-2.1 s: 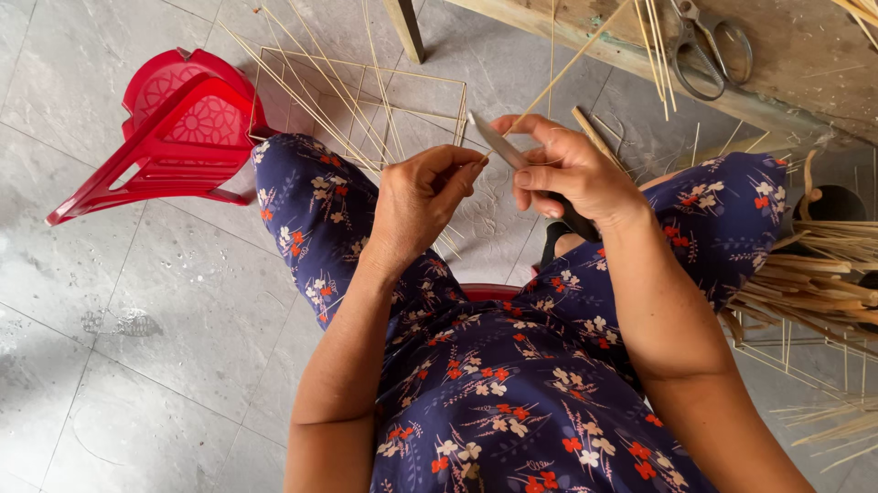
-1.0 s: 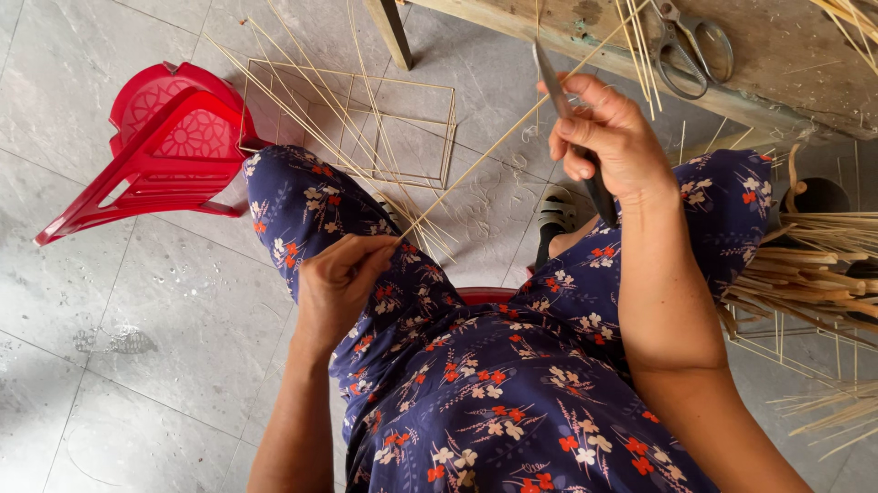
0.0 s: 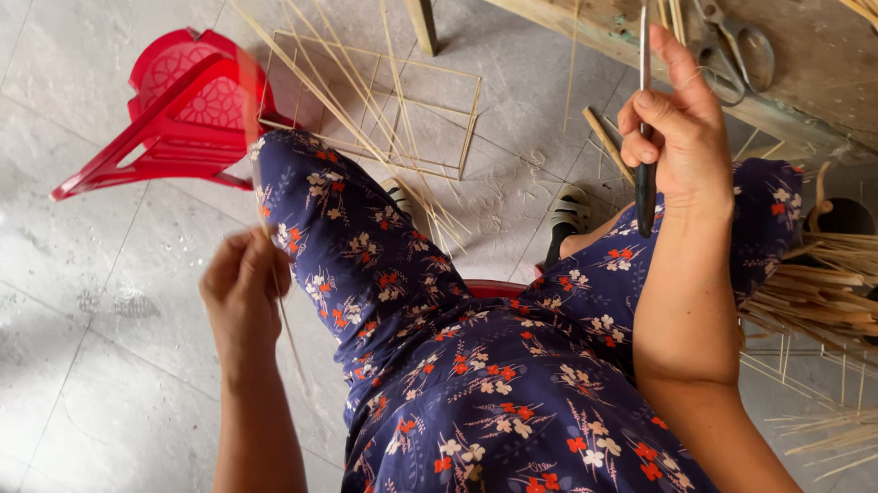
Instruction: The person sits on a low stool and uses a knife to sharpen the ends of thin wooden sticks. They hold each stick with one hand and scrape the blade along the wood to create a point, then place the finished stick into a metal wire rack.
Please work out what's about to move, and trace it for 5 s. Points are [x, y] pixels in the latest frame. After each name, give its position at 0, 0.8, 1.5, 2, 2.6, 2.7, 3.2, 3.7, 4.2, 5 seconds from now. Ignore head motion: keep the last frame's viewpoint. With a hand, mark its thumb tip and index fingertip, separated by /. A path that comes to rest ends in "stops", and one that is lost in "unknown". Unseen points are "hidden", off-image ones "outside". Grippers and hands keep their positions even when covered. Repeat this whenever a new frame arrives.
black-handled knife: [645, 116] [612, 120] [617, 118] [643, 115] [625, 115] [628, 117] [582, 148] [612, 135] [555, 166] [585, 150]
thin wooden stick: [266, 233] [361, 102] hidden hidden hidden hidden hidden hidden hidden hidden
thin wooden stick: [572, 55] [572, 55] [572, 55] [572, 55] [574, 1] [550, 19] [560, 103] [523, 160] [502, 167] [480, 201]
left hand: [259, 235]/[273, 230] [388, 118]/[386, 121] [407, 113]/[395, 110] [570, 66]/[547, 57] [554, 94]/[562, 94] [520, 136]/[530, 128] [457, 250]/[466, 239] [393, 292]/[404, 273] [500, 180]/[515, 178] [430, 252]/[448, 253]
right hand: [642, 91]/[653, 32] [602, 98]/[592, 67] [609, 90]/[609, 47] [640, 82]/[632, 46] [618, 88]/[611, 55] [629, 81]/[625, 44] [569, 127]/[545, 95] [604, 111]/[582, 81] [541, 154]/[520, 117] [573, 134]/[552, 111]

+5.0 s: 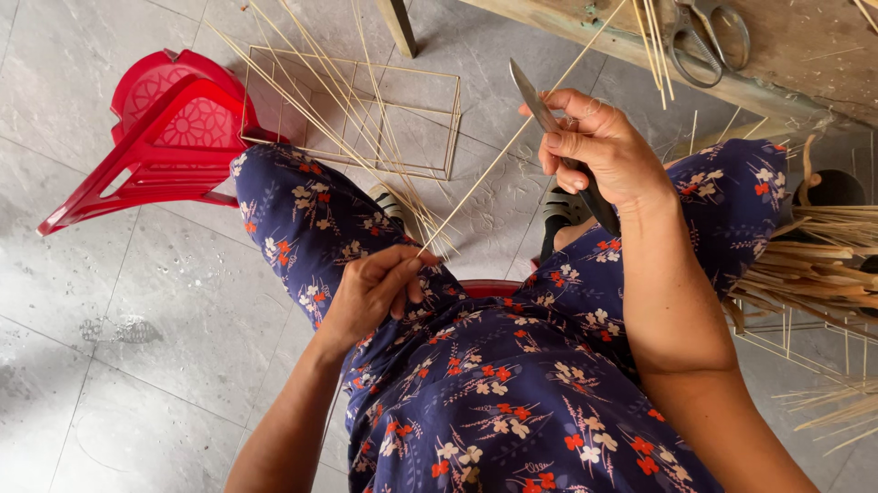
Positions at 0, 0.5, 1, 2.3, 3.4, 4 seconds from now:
black-handled knife: [562, 147] [599, 125] [617, 117] [519, 182] [589, 123] [608, 117]
thin wooden stick: [460, 205] [445, 234] [426, 252] [475, 171] [459, 188] [437, 210]
left hand: [416, 259]/[435, 259] [388, 293]/[406, 291] [373, 305]/[392, 303] [461, 197]/[470, 192] [385, 269]/[393, 261] [360, 289]/[369, 281]
right hand: [548, 132]/[527, 110] [587, 105]/[570, 80] [605, 95]/[590, 74] [500, 176]/[476, 152] [575, 107]/[559, 82] [593, 96]/[578, 72]

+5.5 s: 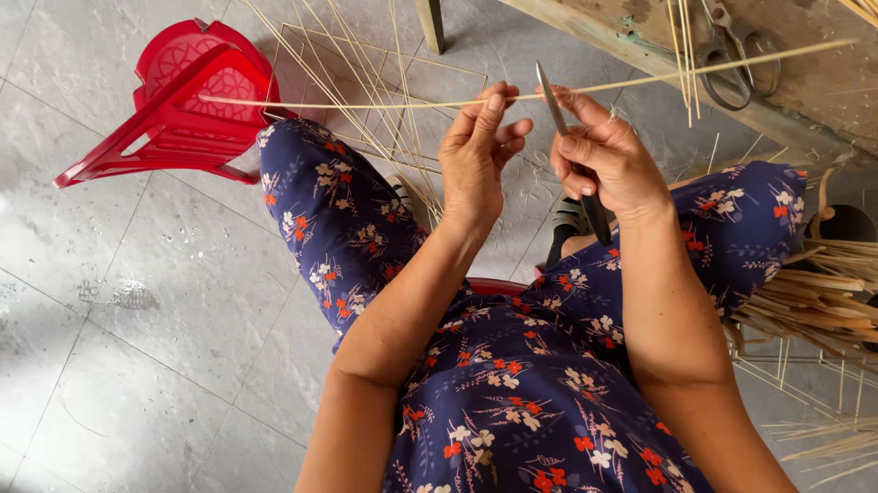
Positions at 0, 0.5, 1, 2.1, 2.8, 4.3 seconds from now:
black-handled knife: [572, 151] [615, 136] [563, 161] [665, 121] [683, 114] [549, 168]
thin wooden stick: [528, 97] [530, 99] [516, 138] [477, 167] [459, 179] [522, 135]
left hand: [493, 101]/[504, 90] [475, 117]/[476, 94] [508, 144]/[506, 138] [369, 223]/[372, 210] [350, 234]/[353, 224] [487, 173]/[492, 166]
right hand: [565, 137]/[548, 93] [609, 121]/[593, 73] [552, 152]/[533, 117] [663, 102]/[654, 61] [687, 88]/[682, 57] [530, 162]/[516, 129]

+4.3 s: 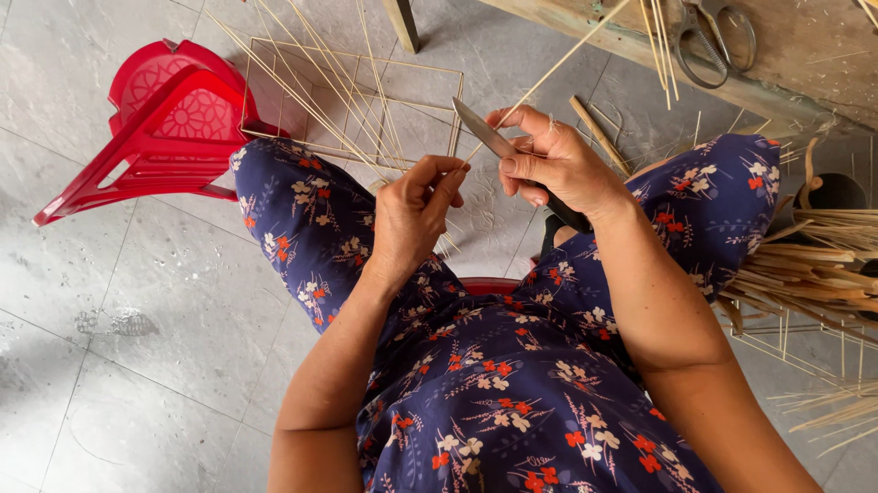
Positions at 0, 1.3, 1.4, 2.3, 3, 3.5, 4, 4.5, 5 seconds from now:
black-handled knife: [521, 164] [626, 104] [633, 101] [585, 146] [536, 164] [576, 132] [624, 112] [651, 108] [615, 112]
thin wooden stick: [491, 133] [459, 178] [452, 181] [403, 143] [493, 136] [488, 147] [478, 165] [460, 182] [404, 143]
left hand: [460, 174]/[465, 166] [346, 265]/[353, 258] [338, 268]/[347, 261] [372, 210]/[379, 206] [467, 170]/[470, 165] [431, 208]/[436, 200] [378, 249]/[385, 239] [354, 265]/[359, 257] [356, 222]/[364, 214]
right hand: [501, 159]/[485, 127] [618, 82]/[606, 52] [627, 79]/[615, 47] [572, 124]/[550, 71] [516, 151]/[495, 121] [563, 117]/[546, 81] [618, 87]/[605, 53] [648, 78]/[638, 42] [610, 87]/[619, 16]

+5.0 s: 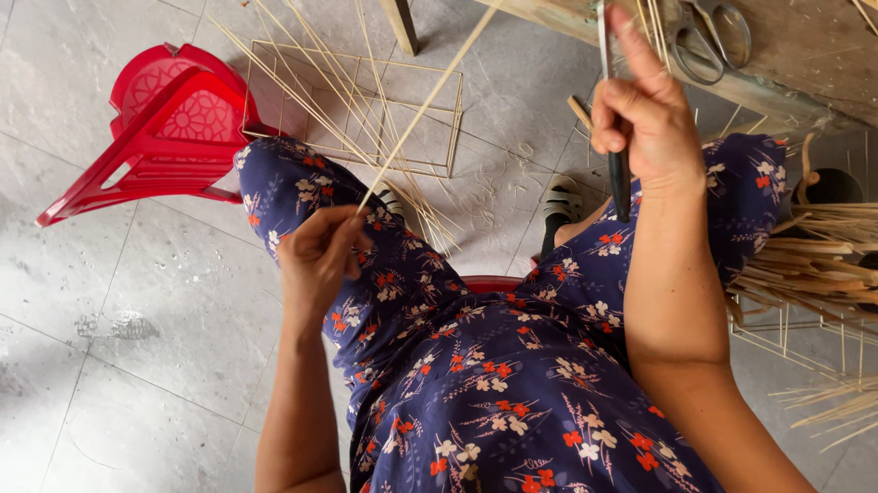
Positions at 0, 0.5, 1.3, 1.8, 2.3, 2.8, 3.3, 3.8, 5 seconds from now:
black-handled knife: [612, 110] [527, 168] [550, 145] [599, 112] [639, 102] [530, 174] [520, 166] [562, 136] [610, 109]
thin wooden stick: [402, 141] [468, 125] [483, 140] [446, 162] [381, 164] [444, 148] [465, 152] [451, 175] [425, 197]
left hand: [355, 220]/[362, 211] [449, 154]/[455, 147] [432, 194]/[437, 188] [344, 250]/[349, 241] [320, 255]/[327, 248] [411, 197]/[424, 197] [423, 204]/[434, 200] [381, 240]/[392, 236] [326, 276]/[336, 269]
right hand: [607, 84]/[616, 14] [514, 162]/[492, 122] [539, 125]/[521, 98] [594, 83]/[583, 49] [639, 53]/[639, 19] [516, 166]/[484, 115] [501, 150]/[481, 128] [549, 118]/[527, 88] [606, 81]/[594, 48]

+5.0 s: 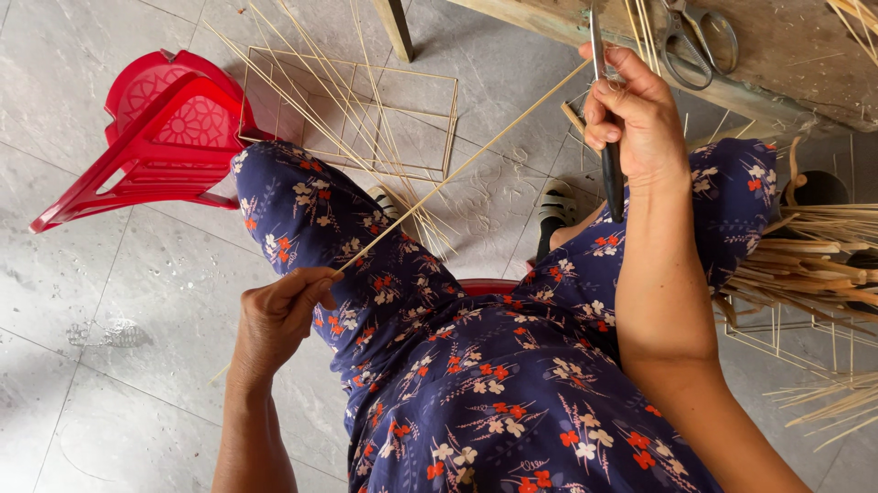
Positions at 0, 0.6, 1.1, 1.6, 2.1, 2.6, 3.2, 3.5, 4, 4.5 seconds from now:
black-handled knife: [605, 115] [565, 132] [570, 143] [524, 150] [542, 144] [510, 170] [582, 120] [638, 110] [525, 177] [510, 176]
thin wooden stick: [423, 201] [311, 137] [278, 23] [446, 106] [441, 133] [452, 156] [437, 173] [402, 190] [418, 159] [471, 152]
left hand: [325, 281]/[334, 274] [304, 202]/[319, 194] [289, 22]/[299, 16] [471, 124]/[475, 105] [400, 159]/[404, 149] [425, 191]/[432, 185] [344, 255]/[353, 247] [303, 270]/[313, 265] [395, 204]/[411, 208] [442, 188]/[455, 192]
right hand: [600, 87]/[589, 55] [551, 103]/[532, 64] [557, 128]/[530, 91] [513, 134]/[492, 89] [535, 124]/[513, 76] [489, 158]/[464, 130] [573, 98]/[556, 65] [643, 68]/[640, 31] [511, 172]/[481, 119] [494, 168]/[469, 142]

